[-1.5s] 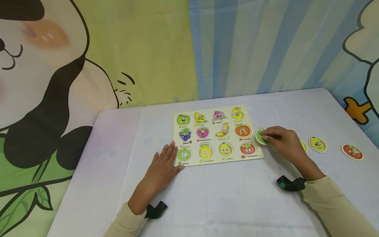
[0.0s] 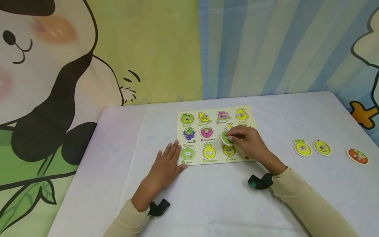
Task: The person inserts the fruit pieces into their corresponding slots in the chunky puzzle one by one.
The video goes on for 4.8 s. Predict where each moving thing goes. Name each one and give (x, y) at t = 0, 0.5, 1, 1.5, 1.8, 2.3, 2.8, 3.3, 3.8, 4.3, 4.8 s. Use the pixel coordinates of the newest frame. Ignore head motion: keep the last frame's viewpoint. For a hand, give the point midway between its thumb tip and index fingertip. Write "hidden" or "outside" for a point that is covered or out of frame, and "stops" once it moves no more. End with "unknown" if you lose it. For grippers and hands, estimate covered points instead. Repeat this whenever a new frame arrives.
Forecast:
green melon puzzle piece: (227, 138) (216, 140) (202, 145) (189, 150) (188, 152) stops
right hand: (226, 138) (214, 141) (200, 145) (187, 151) (185, 153) stops

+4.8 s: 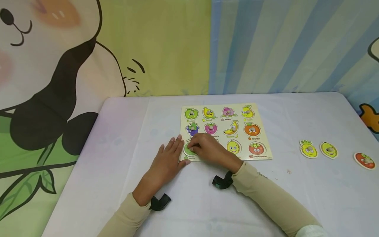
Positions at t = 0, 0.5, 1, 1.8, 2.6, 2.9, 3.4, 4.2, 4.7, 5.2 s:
right hand: (187, 149) (187, 149) (188, 149) (197, 140) (235, 133) (244, 135) (260, 136) (292, 136) (311, 140) (316, 143)

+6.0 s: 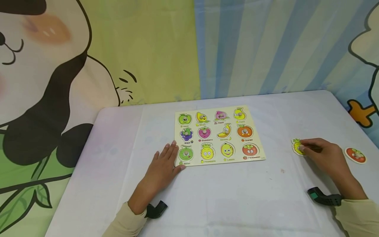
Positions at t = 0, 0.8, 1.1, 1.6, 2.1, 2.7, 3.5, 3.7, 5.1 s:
yellow pineapple puzzle piece: (299, 147) (293, 143) (285, 140) (262, 142) (243, 143) (223, 149) (208, 150) stops
right hand: (301, 146) (295, 142) (287, 139) (262, 141) (242, 141) (222, 147) (206, 149) (206, 150) (203, 151)

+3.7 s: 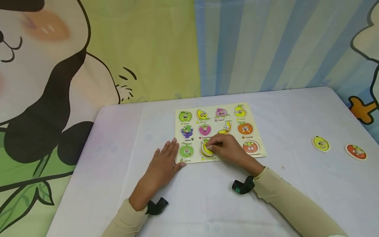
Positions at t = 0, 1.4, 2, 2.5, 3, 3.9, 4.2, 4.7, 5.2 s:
right hand: (206, 147) (204, 149) (204, 150) (204, 150) (206, 146) (245, 135) (256, 133) (284, 134) (305, 135)

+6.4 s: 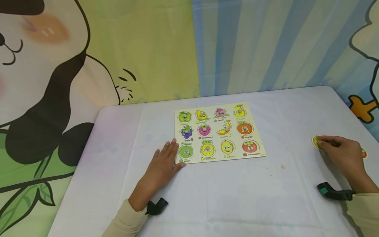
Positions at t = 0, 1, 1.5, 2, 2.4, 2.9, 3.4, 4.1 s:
yellow lemon puzzle piece: (320, 143) (318, 142) (303, 136) (282, 136) (266, 138) (248, 140) (234, 143) (228, 146)
right hand: (321, 142) (320, 143) (303, 133) (284, 133) (267, 135) (248, 138) (235, 142) (227, 145)

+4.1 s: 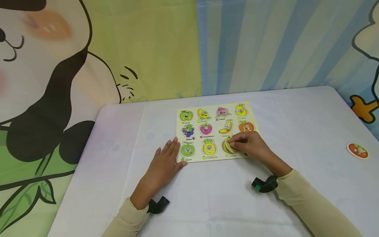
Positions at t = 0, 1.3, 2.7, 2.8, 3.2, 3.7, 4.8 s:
right hand: (229, 144) (227, 145) (230, 139) (233, 136) (243, 133) (269, 134) (327, 141)

